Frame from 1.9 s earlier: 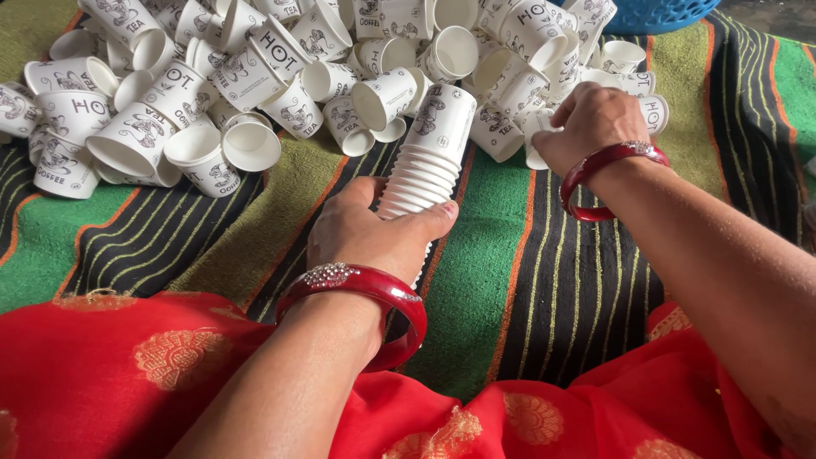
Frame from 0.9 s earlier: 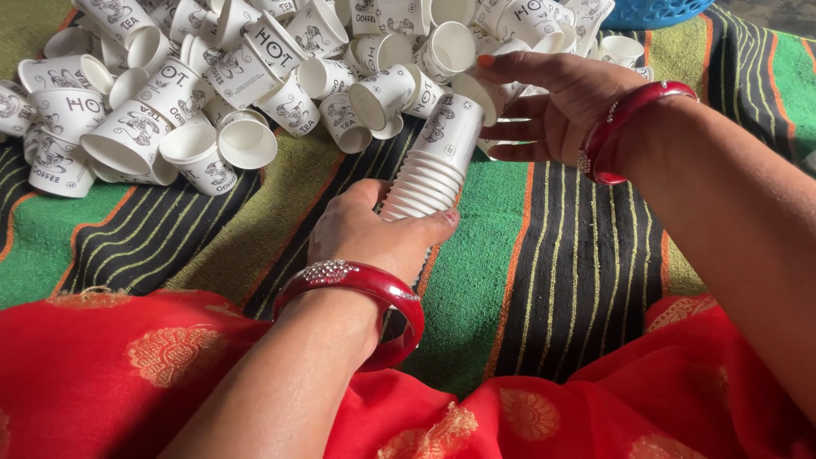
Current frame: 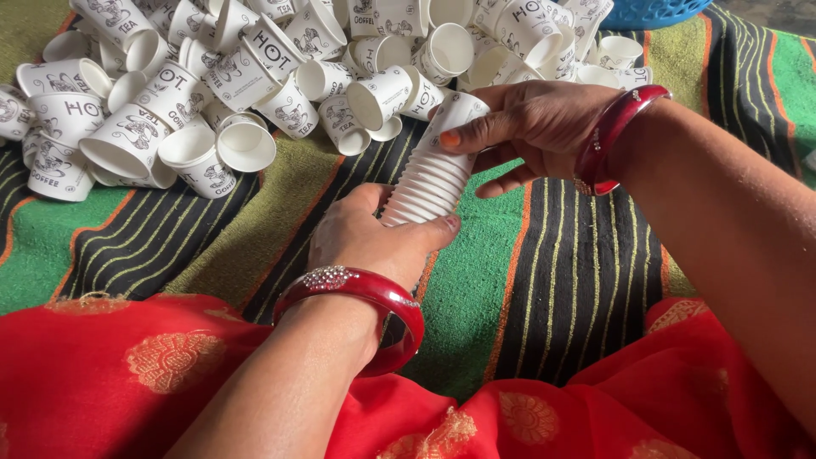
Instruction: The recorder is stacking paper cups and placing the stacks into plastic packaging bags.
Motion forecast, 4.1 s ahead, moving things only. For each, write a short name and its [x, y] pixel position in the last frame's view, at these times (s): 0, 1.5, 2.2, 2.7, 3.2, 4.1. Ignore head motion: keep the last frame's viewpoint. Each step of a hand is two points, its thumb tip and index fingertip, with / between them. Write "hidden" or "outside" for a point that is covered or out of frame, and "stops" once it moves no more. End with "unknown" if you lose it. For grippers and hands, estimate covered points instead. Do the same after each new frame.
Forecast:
stack of white paper cups: [430, 176] [429, 175] [438, 179] [439, 175] [445, 177] [454, 180]
white printed paper cup: [458, 121] [450, 117] [458, 143] hidden hidden hidden
white printed paper cup: hidden [507, 90] [479, 113] [468, 121] [473, 123] [485, 128]
white printed paper cup: hidden hidden hidden [617, 121] [634, 130] [533, 73]
left hand: [458, 223]/[412, 216] [459, 220]/[411, 208] [465, 224]/[418, 217] [457, 227]/[414, 212] [469, 225]/[408, 204] [477, 231]/[420, 212]
right hand: [450, 141]/[431, 123] [511, 57]/[507, 63] [490, 90]/[478, 93] [591, 119]/[665, 72] [623, 169]/[654, 95] [550, 60]/[528, 55]

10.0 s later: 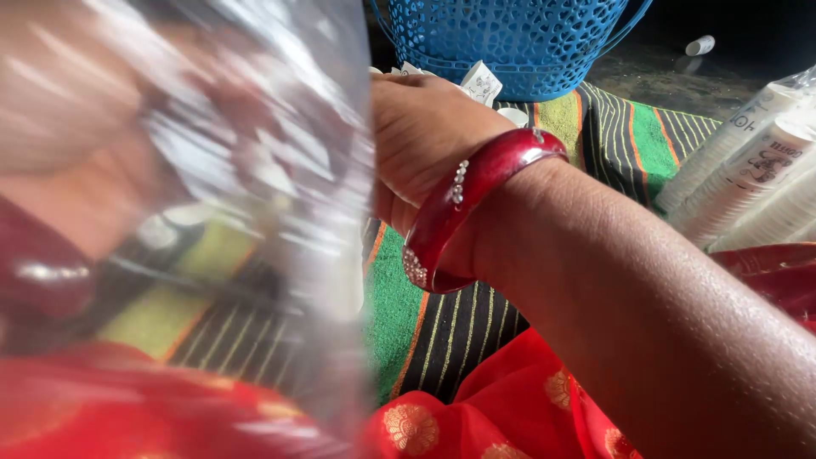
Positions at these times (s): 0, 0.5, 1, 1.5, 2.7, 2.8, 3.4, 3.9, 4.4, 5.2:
stack of white paper cups: [334, 261] [334, 261] [334, 261] [334, 261] [334, 261] [334, 261] [334, 261] [334, 261] [334, 261] [319, 231]
clear plastic bag: [242, 179] [261, 90] [309, 49] [467, 54] [355, 86] [344, 86] [366, 80] [395, 80] [306, 90] [300, 133]
left hand: [246, 69]/[254, 64] [230, 117]/[238, 98] [238, 52]/[258, 81] [317, 87]/[281, 31] [263, 182]/[268, 168] [260, 190]/[267, 177] [244, 112]/[256, 135] [230, 118]/[224, 122] [267, 148]/[261, 158] [264, 201]/[271, 208]
right hand: [288, 106]/[284, 115] [317, 85]/[321, 118] [333, 60]/[323, 93] [370, 74]/[359, 84] [355, 154]/[341, 137] [355, 162]/[343, 145] [349, 174]/[342, 153] [331, 160]/[331, 153] [350, 155]/[343, 137] [367, 197]/[352, 182]

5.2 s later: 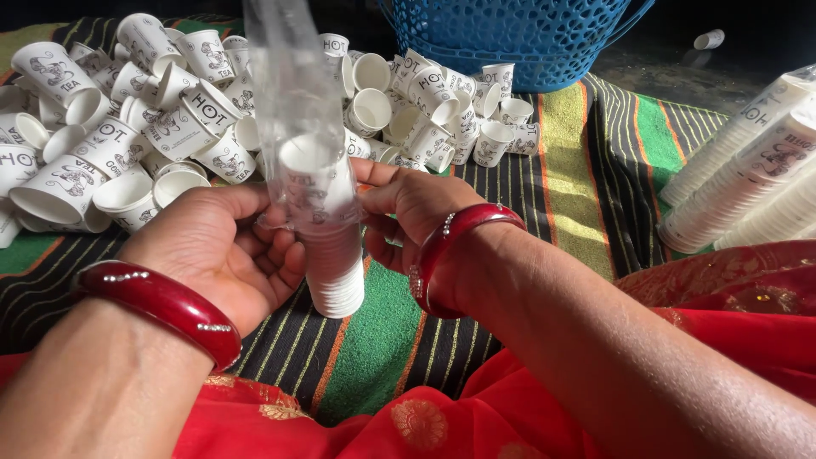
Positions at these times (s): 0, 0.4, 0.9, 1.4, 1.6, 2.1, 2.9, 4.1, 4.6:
stack of white paper cups: [325, 229] [326, 222] [326, 221] [324, 220] [325, 218] [327, 217] [330, 210] [327, 203] [323, 190]
clear plastic bag: [301, 121] [295, 120] [290, 119] [286, 122] [296, 119] [305, 136] [305, 125] [327, 171] [325, 166]
left hand: [263, 194]/[270, 202] [276, 204]/[280, 211] [279, 219]/[284, 222] [288, 236]/[292, 238] [292, 242]/[296, 244] [310, 260]/[308, 263] [333, 257]/[295, 215] [364, 239]/[320, 219] [381, 190]/[266, 128]
right hand: [373, 191]/[356, 175] [375, 205]/[353, 187] [368, 214]/[348, 194] [367, 239]/[360, 224] [369, 255]/[368, 240] [372, 266]/[373, 251] [358, 258]/[373, 175] [341, 258]/[350, 221] [316, 230]/[356, 165]

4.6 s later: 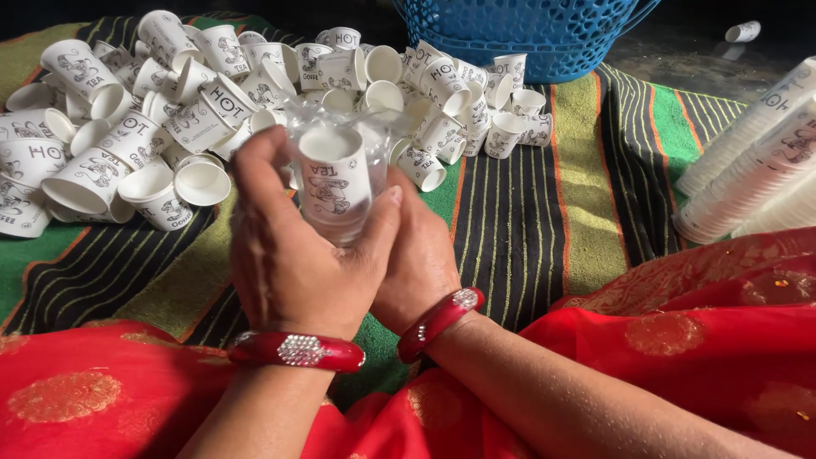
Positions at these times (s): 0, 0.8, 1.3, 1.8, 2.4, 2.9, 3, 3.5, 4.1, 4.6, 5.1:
stack of white paper cups: [335, 198] [207, 205] [300, 193] [324, 160] [360, 197] [371, 222] [372, 217] [347, 258] [353, 218] [352, 230] [356, 235]
clear plastic bag: [337, 172] [194, 202] [304, 187] [326, 148] [360, 197] [370, 210] [370, 206] [345, 239] [349, 194] [349, 200] [353, 205]
left hand: [392, 196]/[279, 137] [302, 188]/[308, 188] [301, 167]/[236, 174] [335, 205]/[292, 118] [406, 168]/[339, 96] [394, 158]/[373, 156] [374, 159]/[361, 162] [316, 127]/[331, 121] [308, 118]/[315, 92] [308, 124]/[282, 102] [307, 124]/[277, 112]
right hand: [328, 236]/[367, 170] [314, 276]/[344, 184] [359, 152]/[380, 95] [351, 90]/[372, 110] [360, 111]/[372, 92] [398, 131]/[374, 61] [393, 146]/[374, 82] [380, 82]/[373, 59] [353, 92]/[354, 43] [347, 144]/[347, 99] [352, 158]/[366, 87]

